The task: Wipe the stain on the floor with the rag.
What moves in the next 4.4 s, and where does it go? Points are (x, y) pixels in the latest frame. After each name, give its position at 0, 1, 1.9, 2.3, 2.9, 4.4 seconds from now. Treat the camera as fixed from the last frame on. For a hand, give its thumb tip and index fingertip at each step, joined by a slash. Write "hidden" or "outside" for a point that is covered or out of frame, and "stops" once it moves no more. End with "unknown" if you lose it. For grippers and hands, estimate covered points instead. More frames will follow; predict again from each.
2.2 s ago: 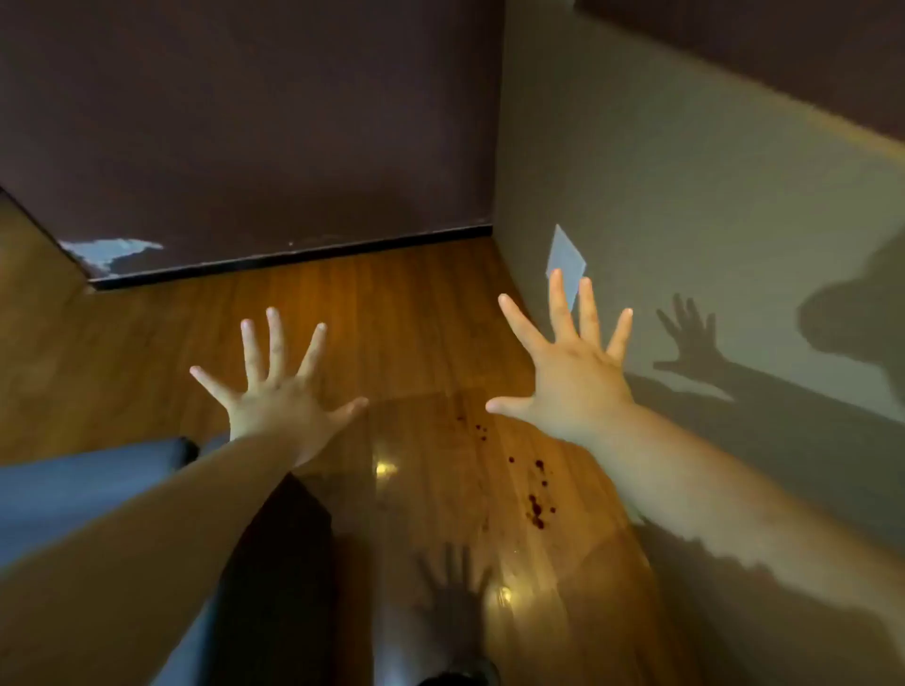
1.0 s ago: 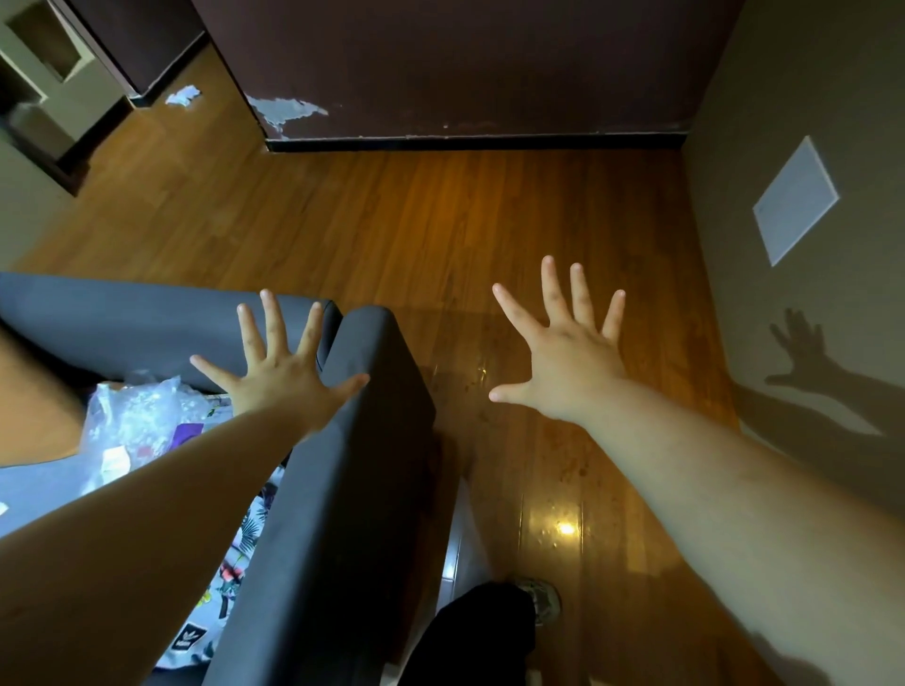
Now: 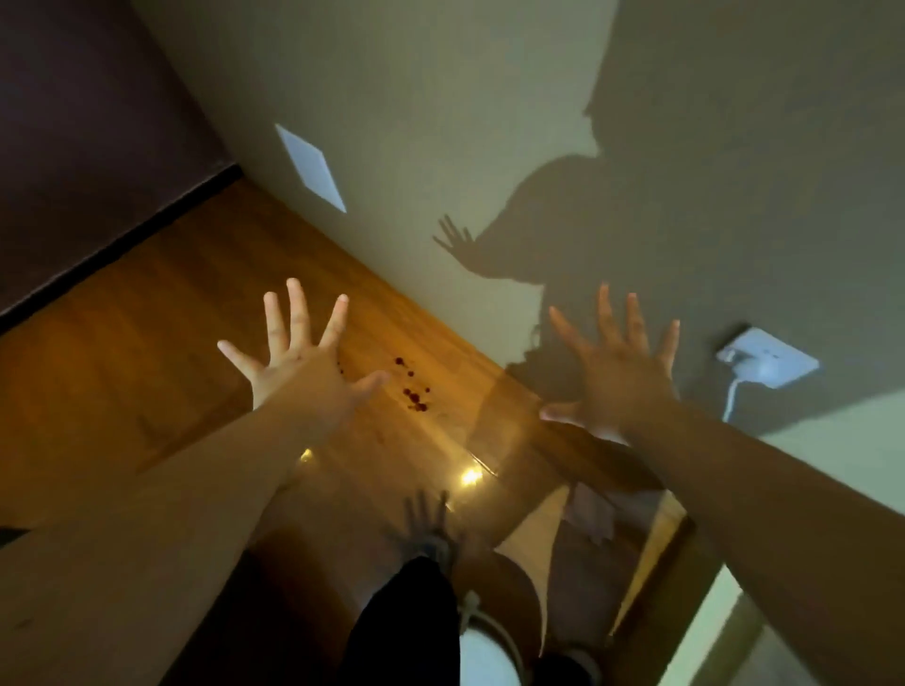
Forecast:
pink rag: (590, 512) (590, 512) (599, 487) (595, 462) (610, 468) (665, 528)
left hand: (394, 366)/(342, 290) (568, 438)/(565, 390) (549, 461)/(550, 432) (551, 454)/(547, 421) (550, 455)/(547, 421) (558, 491)/(565, 448)
right hand: (531, 407)/(558, 298) (585, 482)/(623, 444) (582, 466)/(614, 471) (586, 452)/(595, 451) (589, 455)/(619, 455) (656, 516)/(680, 519)

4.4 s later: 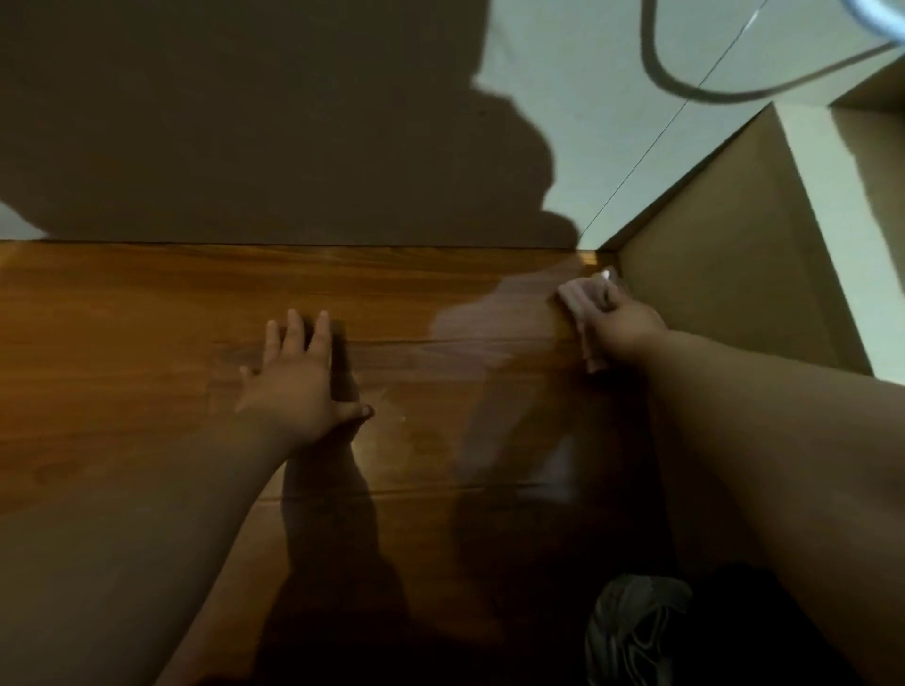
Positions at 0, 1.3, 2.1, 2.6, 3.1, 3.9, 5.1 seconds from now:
pink rag: (588, 311) (483, 508) (521, 445) (363, 486) (284, 555) (267, 558) (378, 296)
left hand: (371, 407)/(323, 306) (337, 527)/(330, 424) (265, 575)/(291, 462) (197, 527)/(217, 406) (214, 533)/(207, 408) (239, 502)/(234, 444) (400, 329)/(411, 282)
right hand: (570, 298)/(601, 275) (444, 554)/(451, 471) (482, 461)/(482, 413) (387, 524)/(351, 500) (319, 594)/(271, 583) (408, 389)/(405, 341) (468, 316)/(485, 279)

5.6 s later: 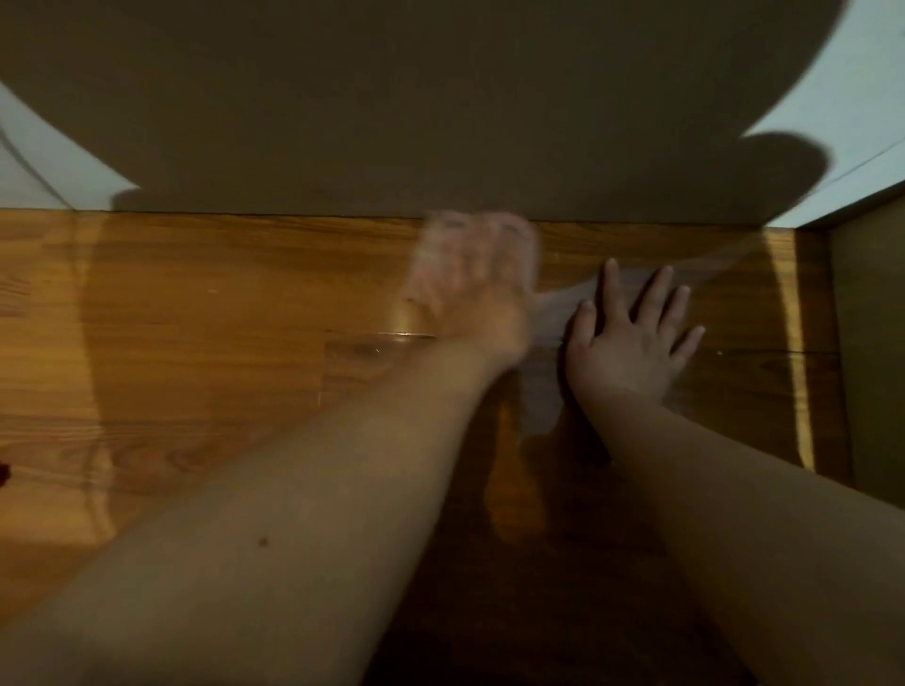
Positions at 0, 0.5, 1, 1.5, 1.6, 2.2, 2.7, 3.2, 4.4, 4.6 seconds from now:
pink rag: (474, 265) (275, 281) (170, 304) (170, 276) (116, 298) (151, 470) (109, 578) (187, 604) outside (356, 562)
left hand: (511, 289)/(504, 230) (330, 283)/(292, 255) (213, 296)/(177, 265) (209, 282)/(177, 231) (157, 293)/(114, 267) (203, 469)/(152, 432) (170, 563)/(97, 527) (232, 653)/(208, 575) outside (385, 600)/(352, 541)
right hand: (587, 305)/(613, 262) (582, 302)/(610, 259) (460, 327)/(453, 277) (429, 323)/(421, 271) (429, 323)/(421, 272) (476, 374)/(462, 322) (484, 481)/(463, 422) (465, 491)/(451, 427) (506, 615)/(475, 521) (520, 551)/(493, 494)

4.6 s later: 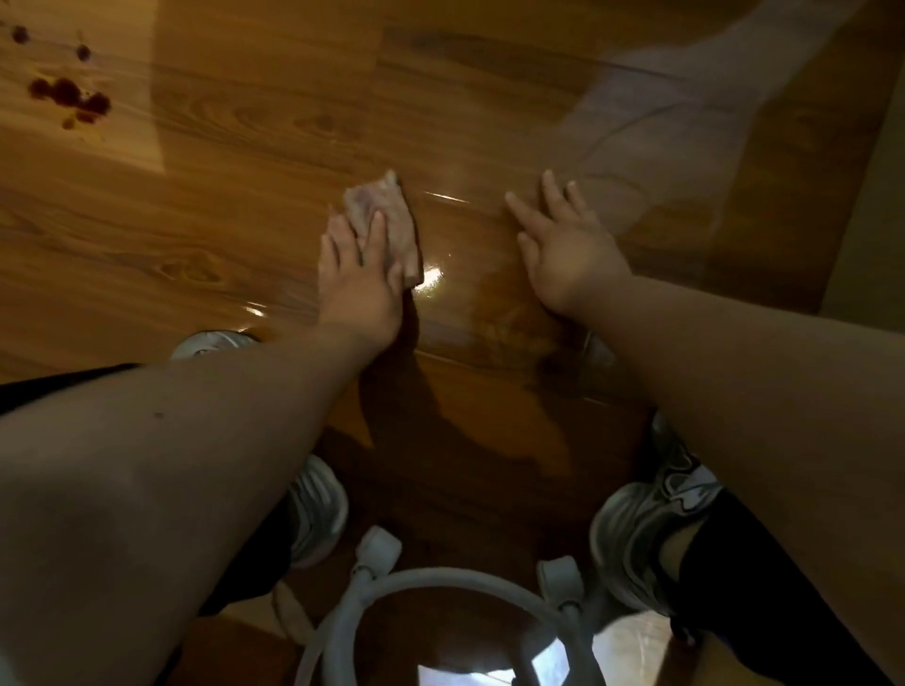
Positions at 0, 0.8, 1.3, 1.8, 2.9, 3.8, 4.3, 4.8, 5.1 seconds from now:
pink rag: (380, 231) (575, 411) (570, 293) (591, 405) (457, 321) (429, 319) (483, 233) (572, 136) (505, 165)
left hand: (398, 267)/(379, 216) (557, 447)/(600, 405) (595, 335)/(611, 273) (410, 307)/(415, 190) (339, 275)/(396, 197) (337, 277)/(381, 186) (338, 277)/(381, 186) (336, 276)/(381, 184) (344, 269)/(383, 179)
right hand: (519, 234)/(507, 188) (602, 179)/(595, 119) (617, 193)/(606, 139) (589, 432)/(608, 399) (466, 366)/(424, 336) (434, 352)/(406, 295) (449, 281)/(474, 210) (516, 197)/(576, 106) (510, 176)/(517, 160)

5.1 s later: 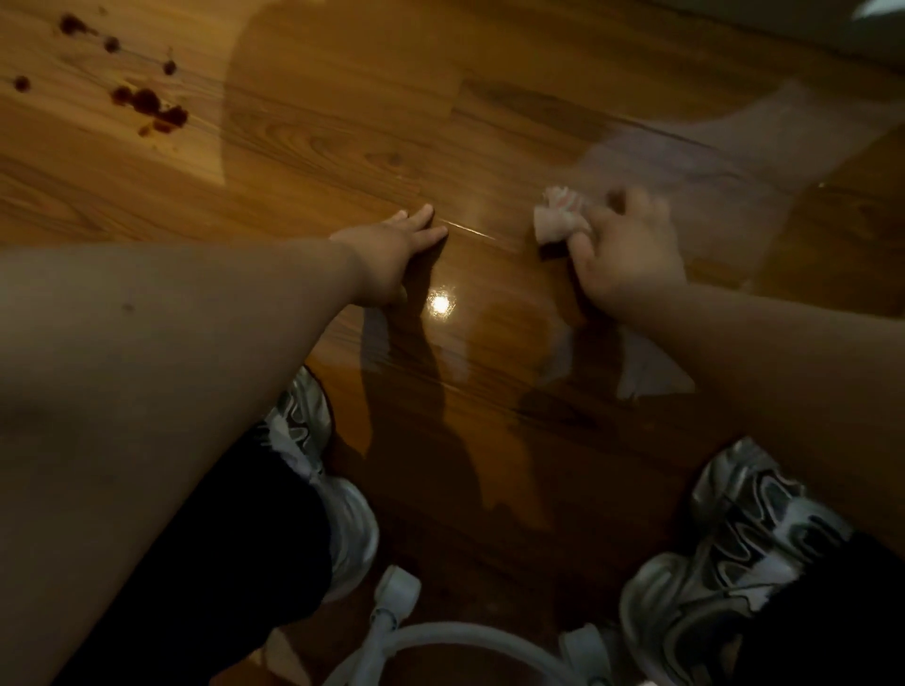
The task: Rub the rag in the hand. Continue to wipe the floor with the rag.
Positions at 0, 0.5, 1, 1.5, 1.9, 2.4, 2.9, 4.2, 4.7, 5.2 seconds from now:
pink rag: (568, 219) outside outside (177, 27) (103, 79) (117, 253) (184, 306) (98, 408) (230, 390) (133, 474)
left hand: (394, 299)/(443, 217) outside outside (142, 40)/(154, 55) (63, 83)/(78, 99) (67, 261)/(65, 256) (227, 300)/(180, 274) (137, 389)/(91, 382) (260, 409)/(253, 364) (119, 469)/(81, 468)
right hand: (575, 230)/(579, 215) outside outside outside (133, 26)/(83, 50) (89, 218)/(96, 217) (208, 237)/(173, 217) (197, 253)/(167, 235) (236, 310)/(169, 274) (177, 378)/(111, 358)

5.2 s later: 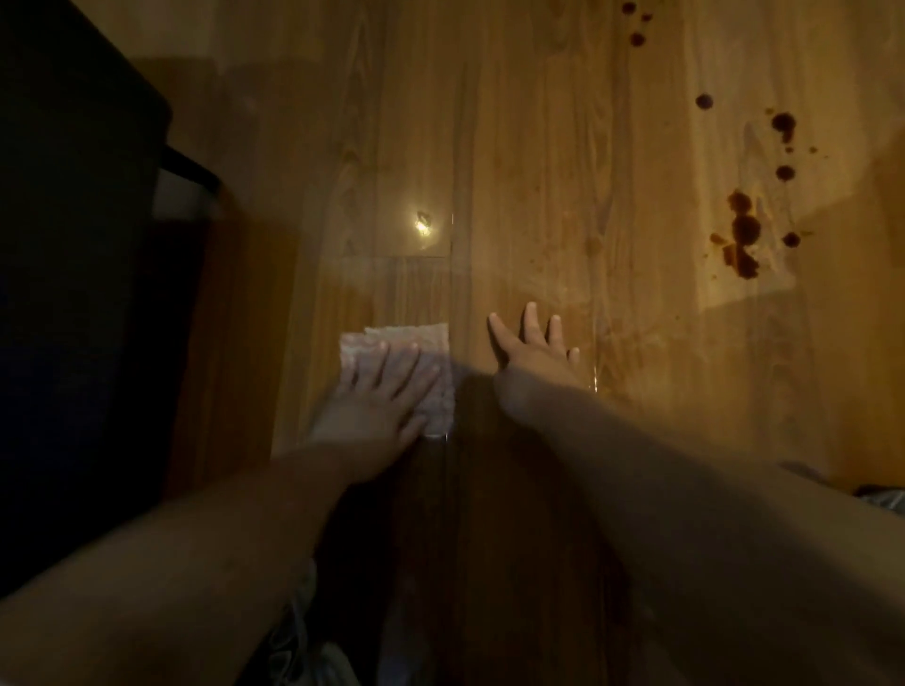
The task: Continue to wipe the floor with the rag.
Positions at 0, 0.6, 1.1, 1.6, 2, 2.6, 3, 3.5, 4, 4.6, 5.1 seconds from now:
pink rag: (397, 379) (293, 316) (327, 349) (409, 461) (357, 536) (375, 597) (308, 556) (462, 683) (563, 570) (376, 597) (270, 614)
left hand: (401, 372)/(383, 323) (324, 339)/(310, 320) (345, 377)/(333, 334) (406, 496)/(415, 452) (408, 543)/(407, 515) (401, 637)/(398, 567) (350, 592)/(337, 531) outside (532, 610)/(544, 565) (315, 482)/(309, 388) (251, 499)/(270, 418)
right hand: (497, 376)/(492, 305) (493, 395)/(513, 315) (476, 405)/(480, 324) (496, 475)/(476, 398) (518, 499)/(498, 419) (527, 506)/(503, 431) (529, 498)/(506, 432) (540, 462)/(525, 410) (625, 403)/(638, 358) (391, 624)/(380, 570) (271, 624)/(247, 592)

